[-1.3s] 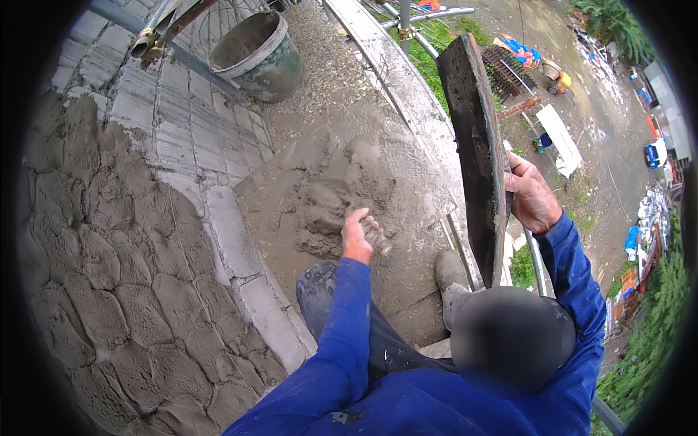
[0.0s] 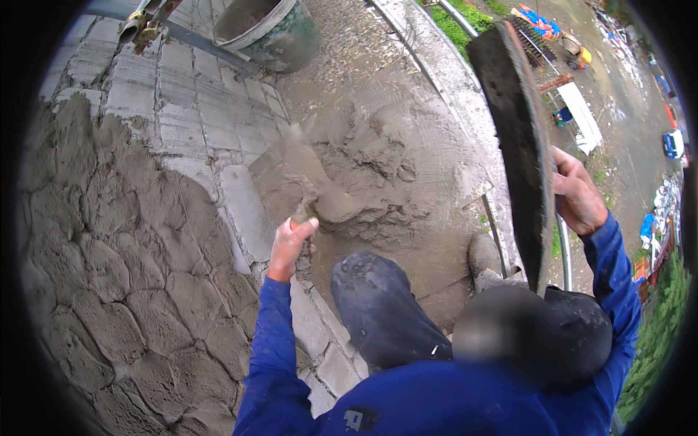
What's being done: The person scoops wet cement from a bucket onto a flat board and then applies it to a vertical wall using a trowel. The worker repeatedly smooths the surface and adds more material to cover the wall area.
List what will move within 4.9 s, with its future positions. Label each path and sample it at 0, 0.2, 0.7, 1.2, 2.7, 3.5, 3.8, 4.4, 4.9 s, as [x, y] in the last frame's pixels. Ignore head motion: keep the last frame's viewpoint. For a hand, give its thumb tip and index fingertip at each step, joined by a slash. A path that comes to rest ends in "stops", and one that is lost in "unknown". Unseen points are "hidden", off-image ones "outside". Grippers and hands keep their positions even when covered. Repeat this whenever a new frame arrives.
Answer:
pointed mortar trowel: [305, 183] [330, 216] [326, 219] [345, 215] [294, 214] [300, 185] [319, 203] [345, 207] [312, 199]
flat dark plastering board with handle: [521, 153] [540, 176] [535, 168] [535, 181] [525, 196] [518, 185] [518, 195] [516, 190] [511, 187]
left hand: [316, 225]/[314, 227] [324, 258]/[314, 250] [318, 257]/[312, 256] [332, 248]/[325, 240] [285, 226]/[281, 219] [293, 221]/[289, 214] [303, 234]/[298, 227] [351, 221]/[347, 224] [324, 216]/[320, 221]
right hand: [546, 179]/[526, 151] [557, 192]/[544, 167] [553, 190]/[539, 166] [551, 199]/[541, 181] [541, 209]/[532, 190] [536, 206]/[527, 185] [539, 209]/[531, 191] [537, 214]/[530, 196] [531, 209]/[523, 191]

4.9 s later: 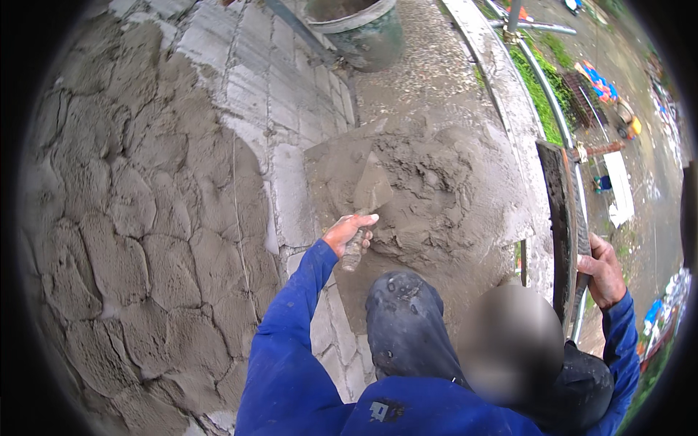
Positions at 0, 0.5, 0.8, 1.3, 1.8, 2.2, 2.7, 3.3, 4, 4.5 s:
pointed mortar trowel: [369, 198] [342, 198] [343, 156] [380, 170] [353, 149] [379, 204] [362, 174] [393, 229] [314, 203] [381, 238]
flat dark plastering board with handle: [563, 234] [570, 234] [574, 238] [579, 245] [575, 241] [574, 242] [562, 230] [538, 206] [509, 156] [442, 160]
left hand: [376, 218]/[369, 223] [349, 235]/[333, 233] [339, 184]/[332, 178] [362, 201]/[359, 193] [347, 173]/[346, 166] [354, 225]/[353, 220] [341, 204]/[338, 197] [378, 257]/[374, 249] [311, 235]/[309, 232] [371, 270]/[366, 263]
right hand: [576, 259]/[571, 241] [582, 260]/[577, 243] [585, 262]/[580, 245] [588, 270]/[584, 253] [585, 267]/[582, 249] [587, 266]/[582, 249] [576, 259]/[570, 240] [557, 231]/[548, 211] [524, 156]/[512, 141] [456, 160]/[447, 148]

